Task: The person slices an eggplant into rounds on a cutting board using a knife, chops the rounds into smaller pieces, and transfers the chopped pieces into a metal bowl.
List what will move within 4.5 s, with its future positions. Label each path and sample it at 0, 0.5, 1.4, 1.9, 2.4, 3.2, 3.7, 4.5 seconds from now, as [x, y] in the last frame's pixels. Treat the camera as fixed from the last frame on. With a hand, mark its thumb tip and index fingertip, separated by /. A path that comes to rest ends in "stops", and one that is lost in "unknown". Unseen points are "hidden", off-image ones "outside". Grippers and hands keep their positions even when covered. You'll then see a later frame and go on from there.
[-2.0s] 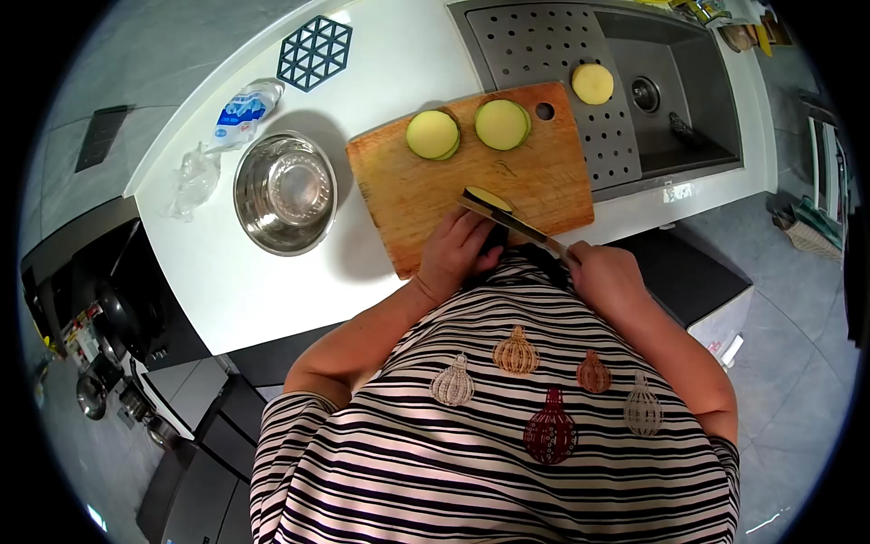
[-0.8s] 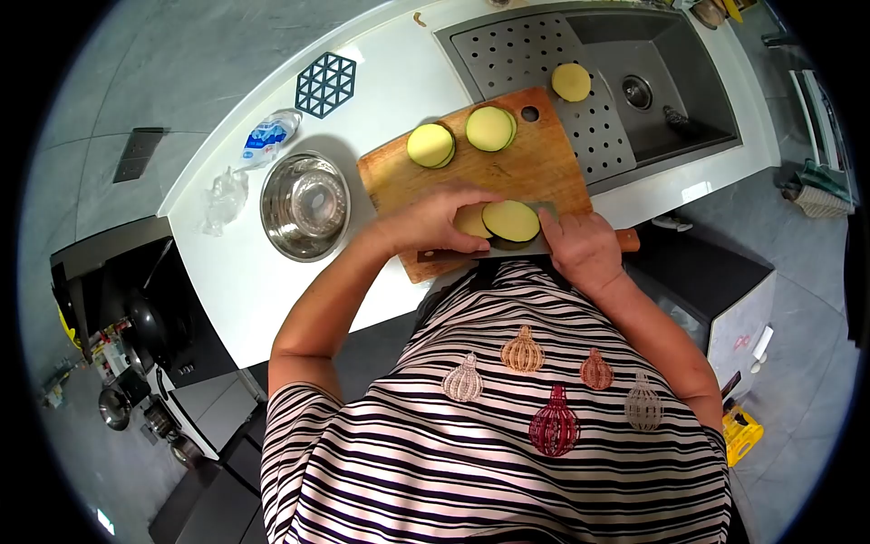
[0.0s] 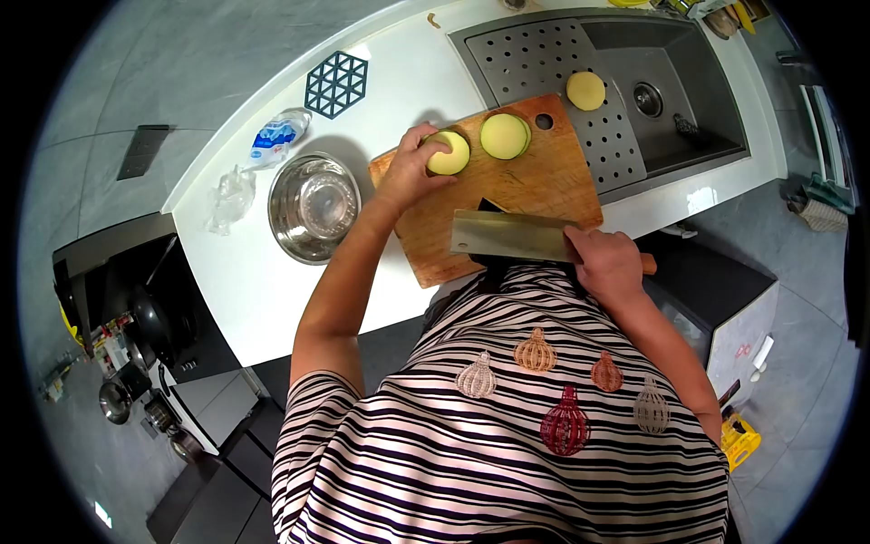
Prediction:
cleaver with wooden handle: [530, 238] [521, 228] [508, 218] [509, 217] [518, 229] [543, 227] [522, 260] [585, 199]
dark purple eggplant: [487, 212] [500, 236] [498, 231] [496, 235] [491, 236] [504, 269] stops
round eggplant slice: hidden hidden hidden hidden hidden [519, 216] [513, 193] [528, 179]
left hand: [448, 177]/[446, 148] [502, 250]/[504, 226] [501, 245]/[502, 222] [502, 249]/[501, 224] [497, 247]/[496, 223] [481, 251]/[474, 226] [499, 192]/[495, 180] [513, 202]/[494, 178]
right hand: [584, 254]/[574, 233] [567, 261]/[570, 246] [547, 241]/[557, 241] [560, 241]/[567, 240] [571, 258]/[578, 258] [572, 242]/[574, 231] [581, 277]/[571, 250] [599, 252]/[601, 250]

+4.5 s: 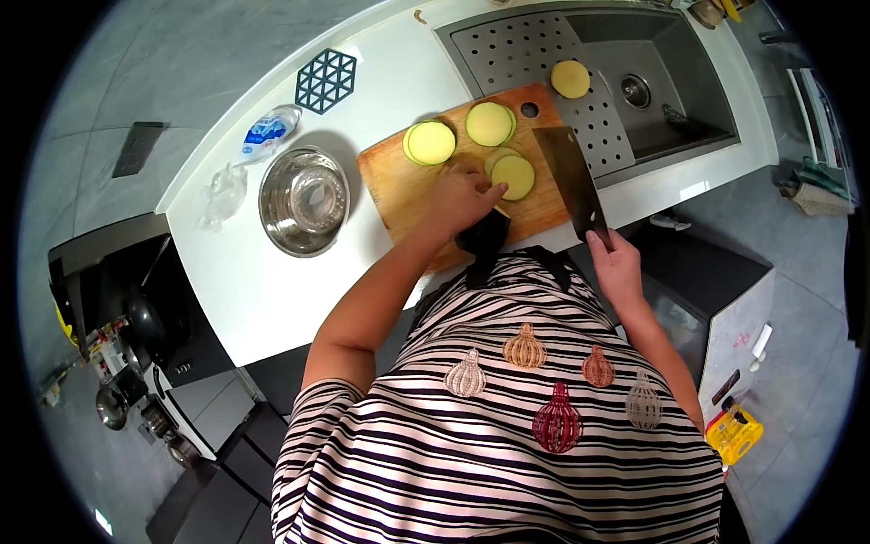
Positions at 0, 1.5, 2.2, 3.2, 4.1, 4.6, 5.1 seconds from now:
cleaver with wooden handle: [574, 184] [499, 225] [483, 205] [495, 221] [501, 227] [504, 227] [477, 201]
dark purple eggplant: [483, 233] [465, 218] [458, 208] [466, 223] [480, 238] [478, 235] [478, 230]
left hand: [501, 189]/[483, 166] [476, 255]/[471, 213] [477, 255]/[473, 208] [477, 252]/[468, 208] [481, 256]/[477, 221] stops
right hand: [590, 235]/[592, 235] [551, 257]/[549, 239] [526, 233]/[526, 228] [552, 252]/[555, 245] [551, 255]/[559, 250] [562, 260]/[566, 259] [522, 232]/[528, 232]

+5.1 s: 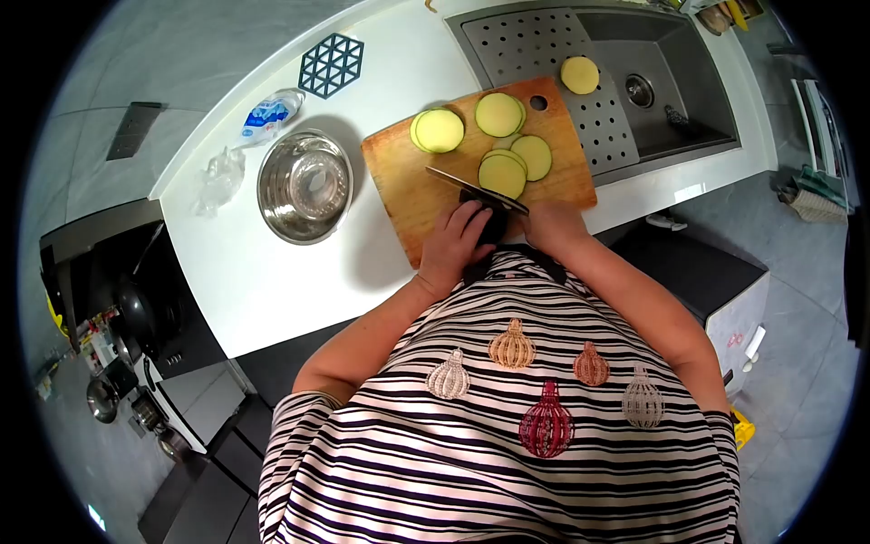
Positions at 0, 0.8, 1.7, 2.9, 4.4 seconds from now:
cleaver with wooden handle: [484, 192] [530, 224] [517, 230] [487, 206] [499, 208]
round eggplant slice: hidden [512, 178] [527, 167] stops
left hand: [486, 247]/[488, 212] [503, 164]/[494, 170] [477, 247]/[488, 225] stops
right hand: [529, 225]/[534, 225] [578, 250]/[583, 247] [569, 261]/[568, 252] [533, 234]/[538, 233] [550, 249]/[551, 247]

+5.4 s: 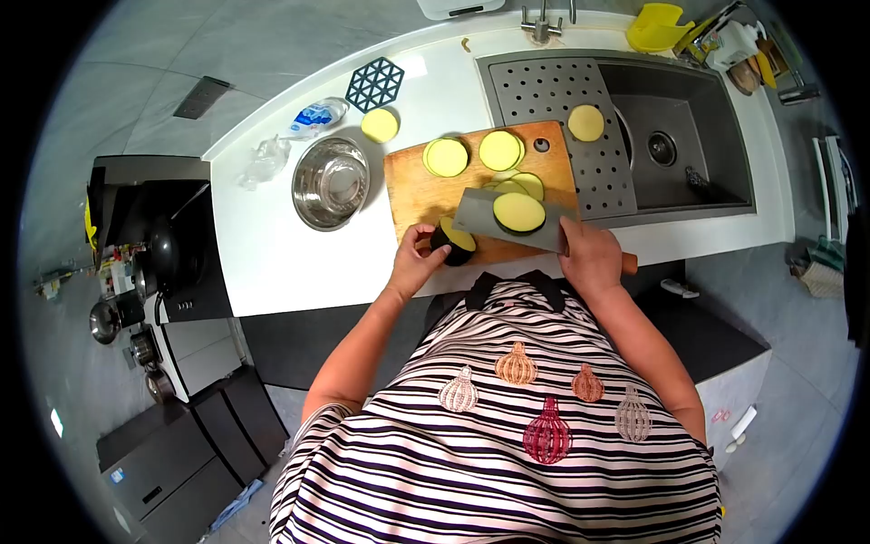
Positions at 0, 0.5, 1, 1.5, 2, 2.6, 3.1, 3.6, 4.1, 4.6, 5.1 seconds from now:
cleaver with wooden handle: [525, 226] [523, 237] [518, 263] [538, 259] [542, 266] [540, 288] [547, 257] [479, 250] [475, 251] [473, 246] [477, 244]
round eggplant slice: [518, 212] [500, 220] [499, 196] [491, 196] [491, 196] hidden hidden hidden hidden hidden hidden
round eggplant slice: [381, 125] [381, 125] [381, 125] [397, 124] [406, 139] [491, 196] [510, 189] stops
left hand: [448, 251]/[435, 229] [487, 247]/[491, 202] [492, 218]/[504, 175] [401, 129]/[387, 112] [412, 129]/[404, 124] [486, 213]/[485, 175] [483, 194]/[482, 180] [457, 263]/[464, 240] [452, 262]/[456, 239] [448, 257]/[455, 241] [444, 251]/[458, 232]
right hand: [567, 251]/[566, 224] [547, 255]/[543, 227] [560, 301]/[559, 280] [566, 298]/[571, 288] [569, 309]/[574, 301] [554, 313]/[560, 308] [570, 299]/[576, 297] [513, 286]/[517, 272] [517, 292]/[519, 276] [516, 290]/[517, 272] [513, 275]/[518, 275]

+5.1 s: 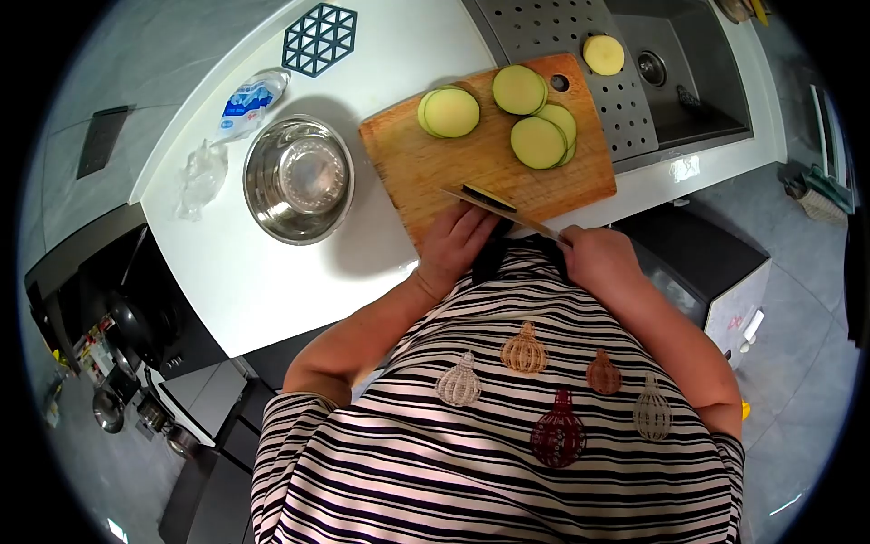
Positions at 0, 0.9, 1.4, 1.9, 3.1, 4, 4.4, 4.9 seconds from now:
cleaver with wooden handle: [514, 218] [529, 234] [518, 218] [500, 210] [532, 240] [585, 210] [576, 210] [520, 219]
dark purple eggplant: [493, 220] [491, 229] [493, 222] [489, 223] [492, 280] [492, 280] [493, 278] [464, 275]
round eggplant slice: hidden hidden hidden hidden [515, 207] [486, 151] stops
left hand: [476, 234]/[494, 211] [489, 241]/[494, 218] [485, 237]/[491, 212] [482, 239]/[488, 215] [500, 229]/[504, 208] [474, 199]/[470, 172] [473, 273]/[488, 223] [459, 242]/[442, 221]
right hand: [569, 249]/[571, 247] [594, 274]/[597, 272] [573, 254]/[576, 250] [557, 253]/[557, 249] [591, 248]/[583, 231] [609, 258]/[613, 251] [600, 259]/[603, 255] [562, 249]/[565, 243]

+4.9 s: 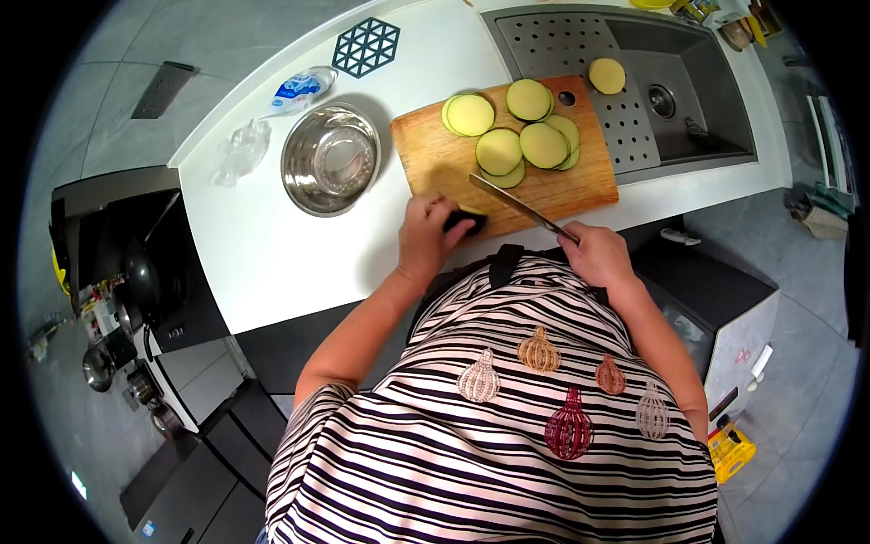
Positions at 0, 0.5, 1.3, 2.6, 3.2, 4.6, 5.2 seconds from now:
cleaver with wooden handle: [525, 209] [513, 203] [493, 212] [464, 195] [491, 214] [462, 201] [564, 182]
dark purple eggplant: [464, 222] [451, 197] [432, 183] [442, 199] [438, 199] [460, 220] [458, 216]
left hand: [467, 227]/[453, 204] [460, 224]/[444, 191] [458, 224]/[451, 204] [457, 227]/[453, 210] [453, 226]/[452, 206] [457, 225]/[453, 208] [448, 228]/[442, 207]
right hand: [562, 238]/[566, 236] [547, 229]/[551, 227] [552, 238]/[550, 226] [513, 218]/[517, 218] [557, 245]/[562, 243] [522, 221]/[520, 217] [584, 225]/[588, 224]

